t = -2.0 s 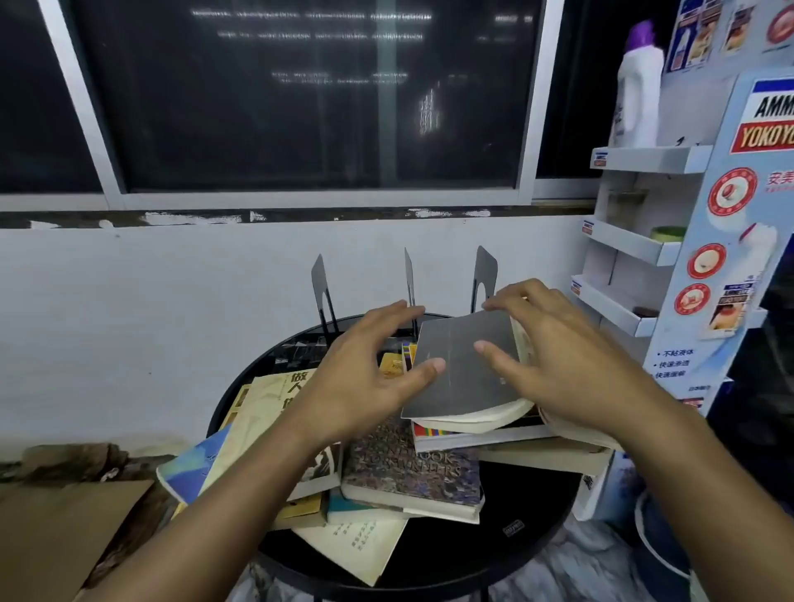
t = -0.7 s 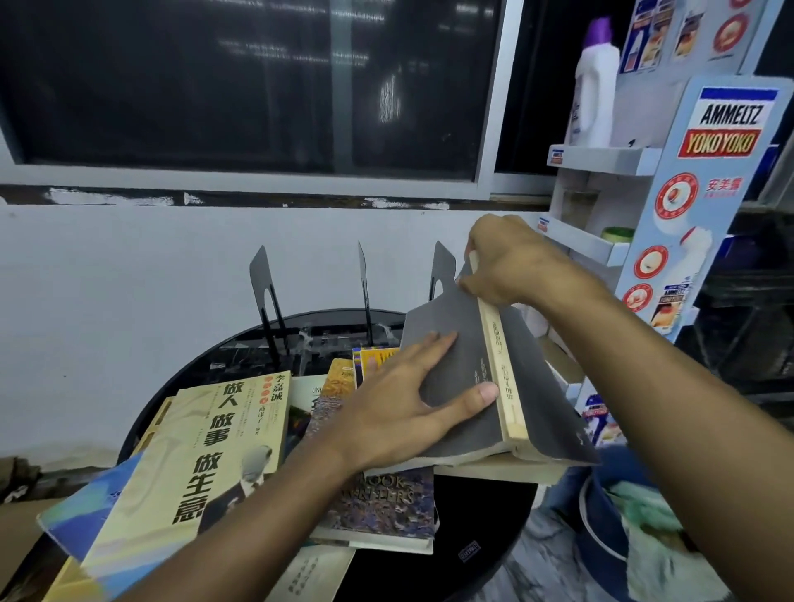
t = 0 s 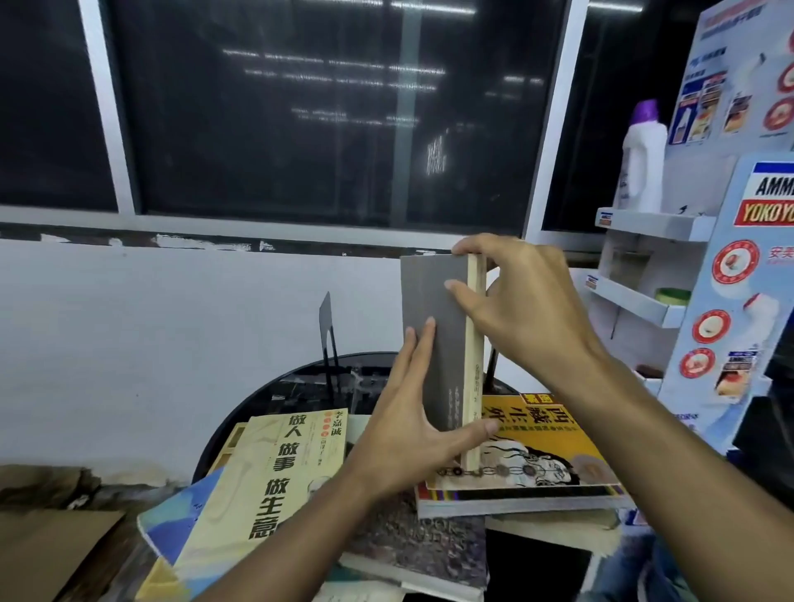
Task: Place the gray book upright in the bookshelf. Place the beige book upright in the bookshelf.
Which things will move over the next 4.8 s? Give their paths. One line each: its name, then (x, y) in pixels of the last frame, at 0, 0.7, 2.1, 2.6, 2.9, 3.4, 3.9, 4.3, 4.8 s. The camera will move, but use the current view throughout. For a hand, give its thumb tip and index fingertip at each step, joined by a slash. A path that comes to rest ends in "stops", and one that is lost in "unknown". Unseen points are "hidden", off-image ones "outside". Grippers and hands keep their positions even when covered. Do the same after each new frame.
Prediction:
gray paperback book: (444, 354) (356, 304) (325, 341) stops
beige book with man in suit on cover: (273, 490) (273, 490) (273, 490) (273, 490) (273, 490) (274, 488) (262, 459) (265, 412) (336, 417)
left hand: (506, 425)/(432, 310) (333, 336)/(321, 295) (327, 363)/(332, 305) (318, 373)/(314, 325) (283, 416)/(281, 387) (267, 453)/(255, 420) (237, 438)/(228, 378) (258, 428)/(256, 381) (359, 444)/(345, 359)
right hand: (447, 276)/(454, 243) (383, 260)/(386, 243) (326, 317)/(328, 301) (336, 342)/(340, 326) (304, 421)/(323, 394) (294, 461)/(321, 435) (309, 418)/(313, 382) (299, 360)/(284, 319) (382, 350)/(363, 324)

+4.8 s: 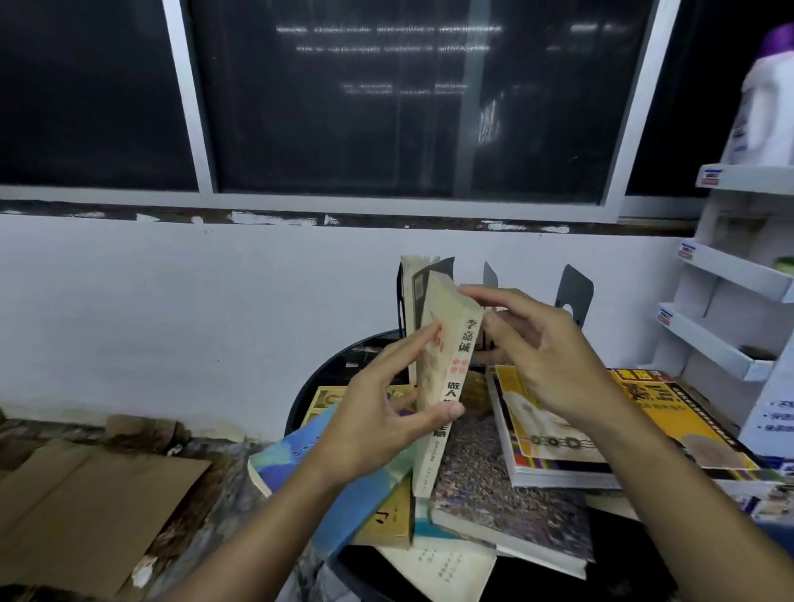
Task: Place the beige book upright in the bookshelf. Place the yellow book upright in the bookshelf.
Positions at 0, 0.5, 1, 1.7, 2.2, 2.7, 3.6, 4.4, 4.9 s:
beige book with man in suit on cover: (444, 379) (460, 377) (471, 319) (439, 310) (432, 315) (428, 316) (440, 306) stops
yellow book with colorful border and dark spine: (614, 425) (614, 425) (614, 425) (614, 425) (614, 425) (614, 425) (614, 425) (600, 430) (588, 425)
left hand: (457, 409)/(439, 325) (476, 403)/(446, 322) (425, 307)/(419, 271) (413, 308)/(414, 268) (415, 319)/(414, 266) (416, 321)/(412, 267) (432, 303)/(412, 252) (600, 394)/(591, 365) (568, 375)/(581, 344)
right hand: (483, 315)/(460, 288) (456, 333)/(475, 274) (473, 264)/(475, 226) (443, 277)/(446, 252) (432, 287)/(435, 260) (425, 312)/(421, 265) (477, 324)/(482, 283) (643, 397)/(650, 375) (625, 382)/(627, 332)

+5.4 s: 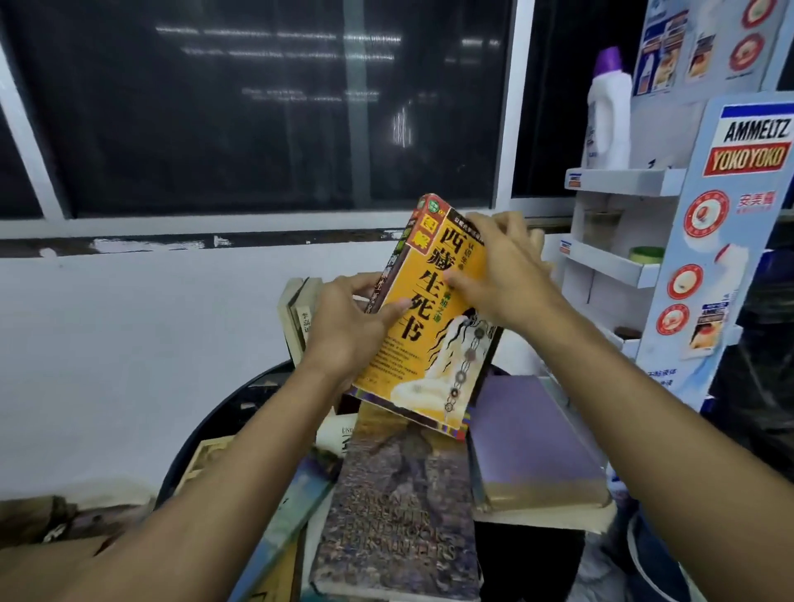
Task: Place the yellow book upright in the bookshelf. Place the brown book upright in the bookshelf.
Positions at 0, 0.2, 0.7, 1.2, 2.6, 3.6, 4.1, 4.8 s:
yellow book with colorful border and dark spine: (432, 317) (429, 295) (514, 323) (509, 348) (406, 316) (398, 325) stops
left hand: (406, 299)/(392, 278) (428, 303)/(406, 283) (529, 352)/(501, 302) (565, 396)/(497, 315) (389, 331)/(382, 288) (394, 343)/(390, 285) (387, 351)/(391, 297) (377, 440)/(367, 397)
right hand: (442, 271)/(461, 208) (423, 257)/(453, 191) (495, 286)/(530, 208) (525, 307)/(546, 238) (411, 291)/(422, 254) (390, 301)/(394, 266) (391, 313)/(413, 264) (418, 436)/(435, 399)

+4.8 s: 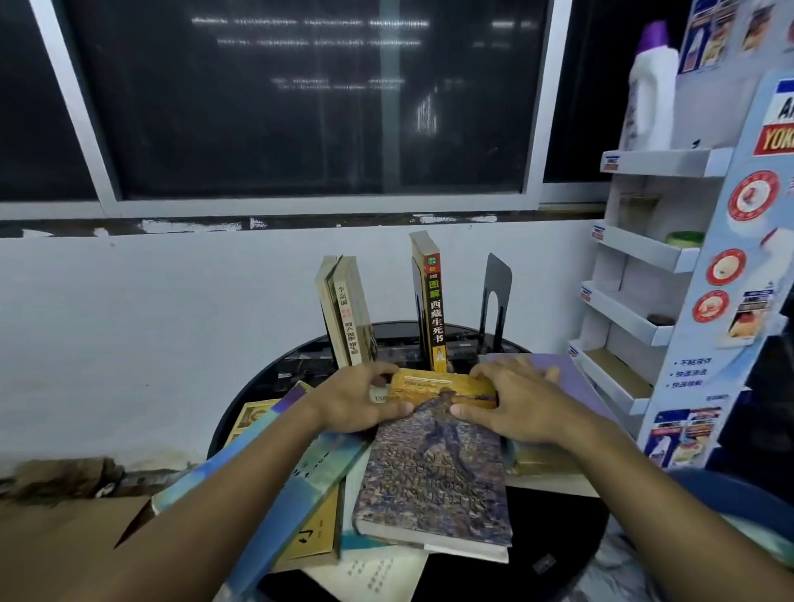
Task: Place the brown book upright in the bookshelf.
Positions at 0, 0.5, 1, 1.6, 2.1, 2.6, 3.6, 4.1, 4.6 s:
thick brown book with painted cover: (437, 462) (437, 464) (436, 462) (418, 401) (438, 386) (510, 385) (494, 373) (419, 303) (387, 277)
left hand: (412, 406)/(401, 368) (412, 413)/(404, 366) (409, 409)/(404, 363) (377, 373)/(369, 318) (426, 397)/(415, 327) (534, 398)/(477, 322) (452, 360)/(425, 321) (352, 313)/(337, 262) (353, 314)/(339, 270)
right hand: (452, 402)/(467, 371) (445, 412)/(450, 377) (444, 413)/(446, 373) (427, 374)/(410, 294) (456, 356)/(436, 274) (550, 327)/(507, 281) (491, 319)/(492, 267) (420, 258)/(424, 206) (378, 241)/(388, 189)

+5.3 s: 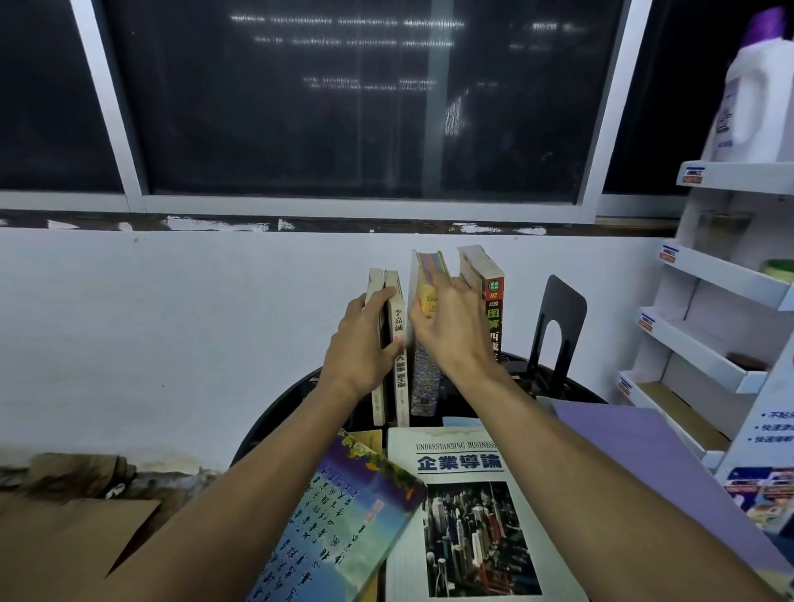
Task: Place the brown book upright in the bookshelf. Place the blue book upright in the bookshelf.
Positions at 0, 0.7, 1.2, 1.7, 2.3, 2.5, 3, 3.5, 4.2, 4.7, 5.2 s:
thick brown book with painted cover: (427, 335) (423, 348) stops
blue paperback book: (337, 521) (337, 521) (337, 521) (337, 521) (295, 595) (288, 601) outside (259, 551) (310, 460) (356, 445) (381, 424)
left hand: (403, 338)/(392, 286) (404, 345)/(393, 291) (403, 346)/(394, 288) (380, 364)/(353, 287) (301, 549)/(292, 477) outside/(265, 520) outside/(249, 537) (218, 515)/(215, 477) (298, 434)/(231, 332) (393, 461)/(326, 342) (427, 476)/(359, 363)
right hand: (419, 295)/(433, 255) (407, 326)/(413, 276) (418, 342)/(409, 288) (430, 373)/(439, 306) (363, 601)/(345, 484) outside/(346, 498) outside/(334, 542) (363, 532)/(350, 498) (382, 473)/(373, 440) (385, 425)/(388, 332) (397, 369)/(396, 304)

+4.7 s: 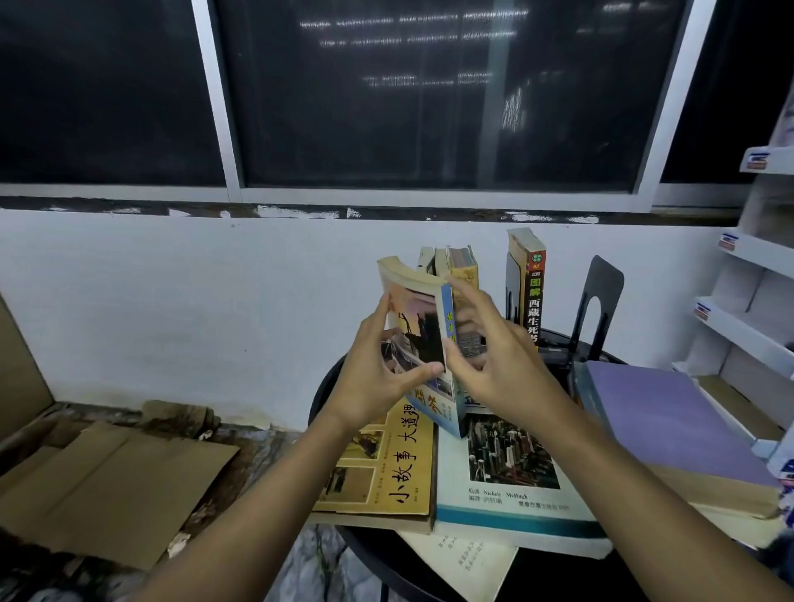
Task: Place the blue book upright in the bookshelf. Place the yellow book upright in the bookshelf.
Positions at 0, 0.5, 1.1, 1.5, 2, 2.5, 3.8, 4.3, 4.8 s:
blue paperback book: (424, 345) (441, 339) (544, 303) (514, 285) (500, 270) (488, 287) (486, 306) stops
left hand: (448, 369)/(401, 286) (473, 386)/(423, 307) (482, 306)/(473, 258) (462, 304)/(462, 259) (460, 304)/(459, 263) (463, 303)/(466, 262) (461, 302)/(464, 261) (454, 308)/(458, 261) (439, 325)/(435, 278)
right hand: (443, 343)/(449, 274) (453, 304)/(455, 256) (561, 248)/(570, 203) (526, 230)/(534, 190) (510, 219)/(513, 186) (490, 257)/(497, 223) (490, 300)/(480, 252) (504, 303)/(507, 258) (498, 347)/(497, 322)

